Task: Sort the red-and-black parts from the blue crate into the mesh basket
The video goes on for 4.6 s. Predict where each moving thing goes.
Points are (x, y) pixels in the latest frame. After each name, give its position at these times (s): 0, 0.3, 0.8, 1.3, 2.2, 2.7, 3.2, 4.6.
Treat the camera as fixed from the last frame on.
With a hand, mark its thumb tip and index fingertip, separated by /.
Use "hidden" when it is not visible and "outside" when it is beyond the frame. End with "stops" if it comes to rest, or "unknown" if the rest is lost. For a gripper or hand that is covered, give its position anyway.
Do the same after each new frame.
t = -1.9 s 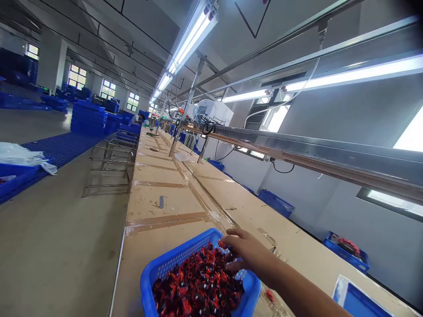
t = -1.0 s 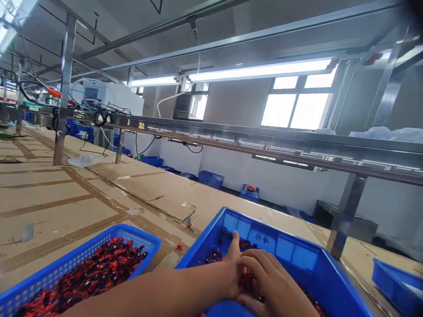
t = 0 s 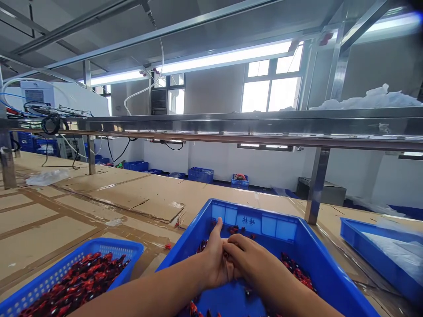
single red-and-black part: hidden hidden hidden hidden hidden (235, 227) (248, 226) (266, 227)
right hand: (238, 261)/(223, 256) (234, 253)/(226, 249) (240, 239)/(239, 236) (246, 238)/(243, 230) (251, 231)/(243, 234) (241, 240)/(238, 234) (254, 226)/(252, 228) (262, 220)/(264, 229)

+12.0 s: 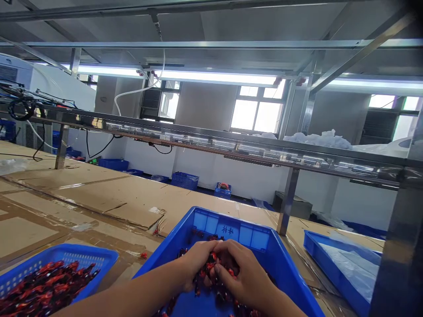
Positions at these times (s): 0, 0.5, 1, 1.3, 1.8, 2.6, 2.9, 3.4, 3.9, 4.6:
handful of red-and-black parts: (210, 267) (211, 274) (212, 275) (213, 265) (208, 258) (200, 243) (211, 256) (216, 263) (217, 257) (213, 269)
left hand: (227, 241)/(224, 259) (226, 251)/(224, 264) (227, 250)/(226, 264) (224, 249)/(226, 263) (216, 233)/(218, 244) (207, 219)/(211, 226) (220, 230)/(221, 241) (230, 241)/(225, 253) (227, 238)/(224, 250) (223, 237)/(224, 253)
right hand: (224, 269)/(216, 257) (223, 277)/(223, 271) (228, 272)/(213, 266) (229, 263)/(218, 246) (226, 268)/(223, 267) (220, 268)/(225, 276) (224, 269)/(231, 276) (224, 257)/(219, 250) (231, 253)/(232, 259) (208, 283)/(209, 273)

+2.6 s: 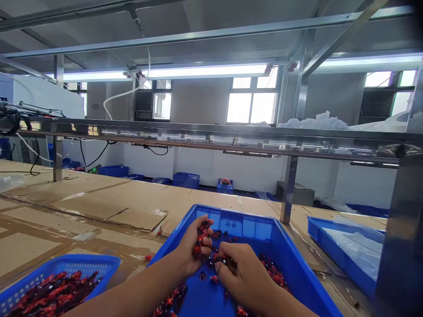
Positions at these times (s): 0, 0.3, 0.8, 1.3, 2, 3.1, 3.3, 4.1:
handful of red-and-black parts: (202, 240) (212, 252) (217, 259) (219, 253) (215, 265) stops
left hand: (207, 216)/(211, 223) (220, 226)/(222, 237) (230, 236)/(227, 248) (227, 233)/(225, 245) (224, 232)/(226, 248) (225, 237)/(228, 251) (227, 242)/(226, 253) (224, 236)/(226, 247)
right hand: (222, 264)/(228, 271) (226, 264)/(233, 271) (225, 253)/(220, 245) (232, 248)/(233, 254) (211, 280)/(211, 270) (217, 269)/(214, 263) (221, 279)/(217, 275) unknown

